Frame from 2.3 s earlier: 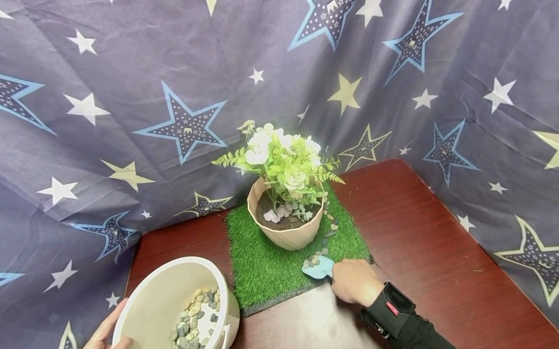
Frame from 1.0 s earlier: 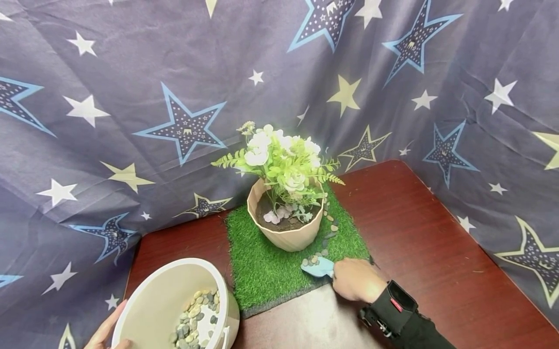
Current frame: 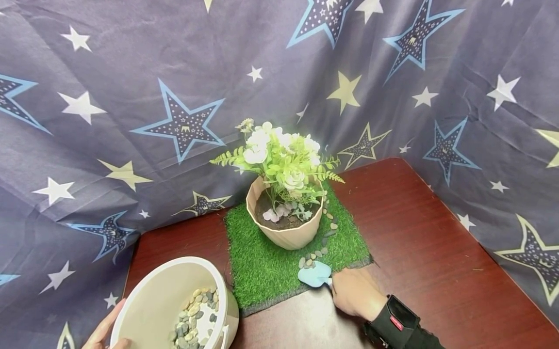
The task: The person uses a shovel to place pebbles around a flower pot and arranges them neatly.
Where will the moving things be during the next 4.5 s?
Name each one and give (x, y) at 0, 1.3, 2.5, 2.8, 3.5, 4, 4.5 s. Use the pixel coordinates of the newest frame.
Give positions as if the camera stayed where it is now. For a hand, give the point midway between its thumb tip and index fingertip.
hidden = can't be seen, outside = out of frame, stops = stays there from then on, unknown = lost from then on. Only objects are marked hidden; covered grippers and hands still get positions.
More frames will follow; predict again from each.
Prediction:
small light blue shovel: (316, 275) (315, 277) (304, 277) (303, 281) (303, 279) (290, 280) (291, 276)
scoopful of pebbles: (307, 263) (304, 263) (296, 265) (295, 266) (296, 265) (290, 266) (291, 265)
right hand: (327, 289) (325, 285) (315, 289) (315, 291) (313, 290) (299, 293) (298, 288)

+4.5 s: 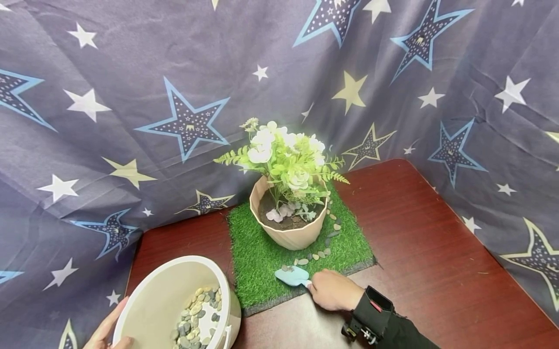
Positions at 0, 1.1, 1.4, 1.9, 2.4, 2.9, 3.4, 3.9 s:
right hand: (301, 289) (299, 283) stops

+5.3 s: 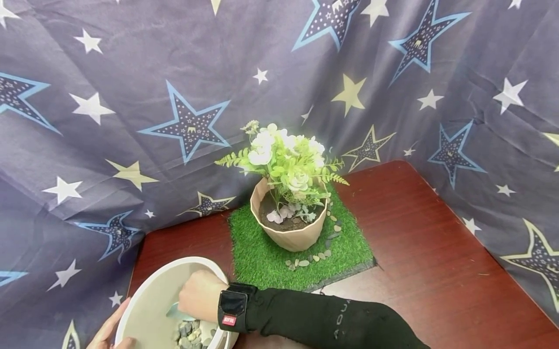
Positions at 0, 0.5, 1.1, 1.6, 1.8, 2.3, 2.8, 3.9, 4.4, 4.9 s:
small light blue shovel: (176, 311) (192, 317) (191, 338) (186, 336) (177, 335) (168, 328) (189, 303) (269, 284) (277, 279) (279, 277)
scoopful of pebbles: hidden hidden hidden (177, 339) (168, 338) (153, 333) (171, 307) (261, 270) (273, 267) (275, 266)
right hand: (184, 302) (190, 302) (196, 328) (190, 323) (185, 322) (184, 317) (204, 295) (281, 291) stops

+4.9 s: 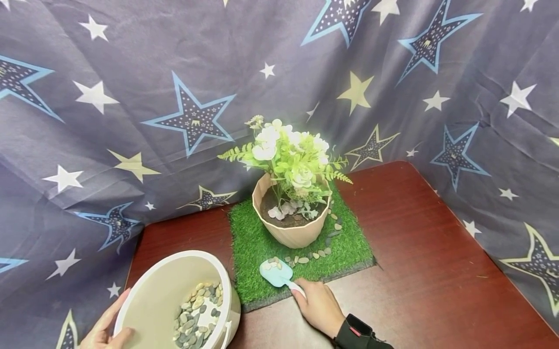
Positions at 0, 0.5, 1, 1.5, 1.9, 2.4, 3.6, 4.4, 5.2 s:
small light blue shovel: (279, 273) (280, 272) (281, 273) (282, 272) (282, 271) (283, 272) (282, 272) (275, 276) (264, 265)
right hand: (282, 286) (280, 288) (281, 293) (283, 288) (283, 286) (284, 286) (287, 286) (281, 289) (267, 280)

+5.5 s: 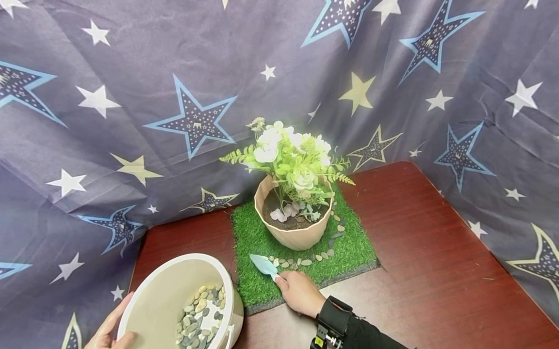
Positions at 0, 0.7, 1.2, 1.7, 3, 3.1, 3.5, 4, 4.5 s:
small light blue shovel: (266, 266) (266, 262) (266, 261) (267, 259) (186, 267) (168, 285) (175, 311) hidden hidden
right hand: (269, 282) (266, 279) (265, 279) (265, 278) (210, 278) (196, 284) (178, 297) (184, 290) (190, 298)

